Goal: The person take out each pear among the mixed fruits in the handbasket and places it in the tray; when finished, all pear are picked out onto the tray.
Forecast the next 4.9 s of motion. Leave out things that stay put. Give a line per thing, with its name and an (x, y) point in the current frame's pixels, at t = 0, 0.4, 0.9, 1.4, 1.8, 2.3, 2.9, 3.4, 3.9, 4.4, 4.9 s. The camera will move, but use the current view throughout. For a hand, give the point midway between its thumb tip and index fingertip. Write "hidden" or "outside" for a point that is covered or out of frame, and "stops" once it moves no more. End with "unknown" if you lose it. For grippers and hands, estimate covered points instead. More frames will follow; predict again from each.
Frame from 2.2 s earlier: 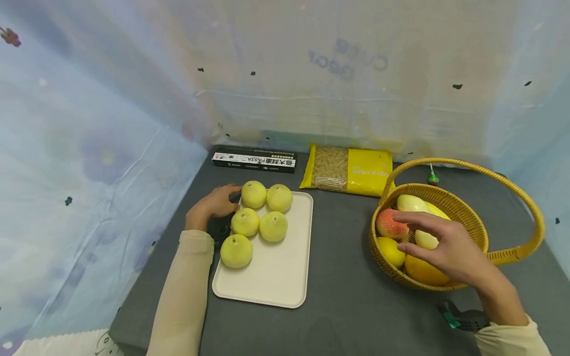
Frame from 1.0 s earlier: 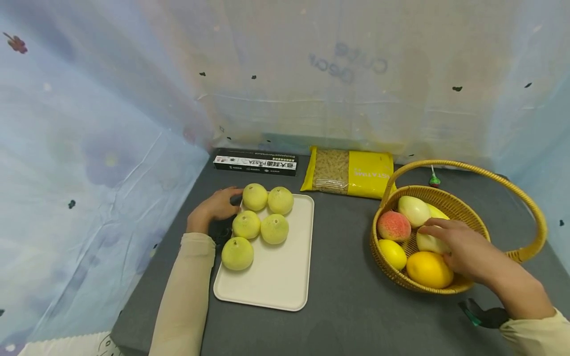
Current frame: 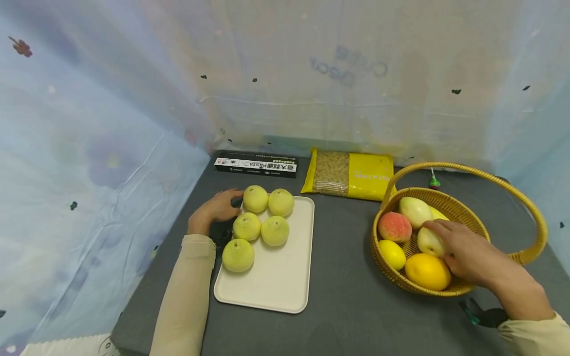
pale yellow-green pear: (432, 241) (427, 241) (427, 240) (427, 240) (430, 239) (428, 235) (429, 231) (390, 231) (332, 239) (291, 248) (275, 263)
right hand: (431, 242) (429, 239) (430, 241) (425, 229) (427, 227) (425, 227) (425, 225) (384, 231) (325, 241) (283, 251) (267, 265)

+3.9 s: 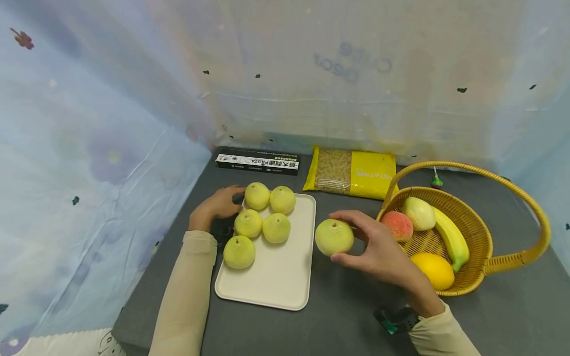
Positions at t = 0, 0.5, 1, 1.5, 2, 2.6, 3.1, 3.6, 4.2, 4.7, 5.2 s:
pale yellow-green pear: (334, 237) (292, 246) (276, 261) (270, 253) stops
pale yellow-green pear: (419, 213) (419, 213) (419, 213) (419, 213) (419, 213) (419, 213) (419, 213) (419, 213) (417, 214) (424, 214) (397, 221)
right hand: (327, 238) (284, 248) (268, 262) (263, 256) (284, 249) (370, 226) (409, 203) (415, 207) (411, 210) (420, 209) (393, 220)

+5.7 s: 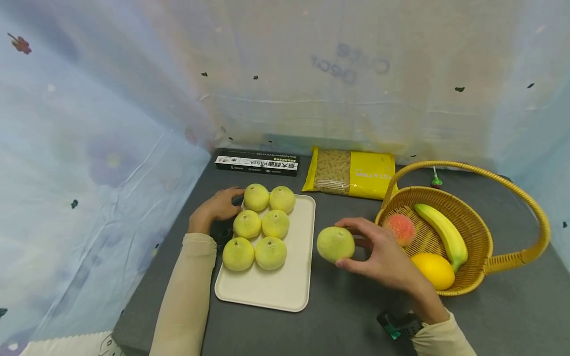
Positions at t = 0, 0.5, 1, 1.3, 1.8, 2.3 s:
pale yellow-green pear: (336, 244) (280, 275) (251, 286) (244, 287) stops
right hand: (332, 247) (276, 277) (246, 293) (238, 293) (237, 290) (245, 287)

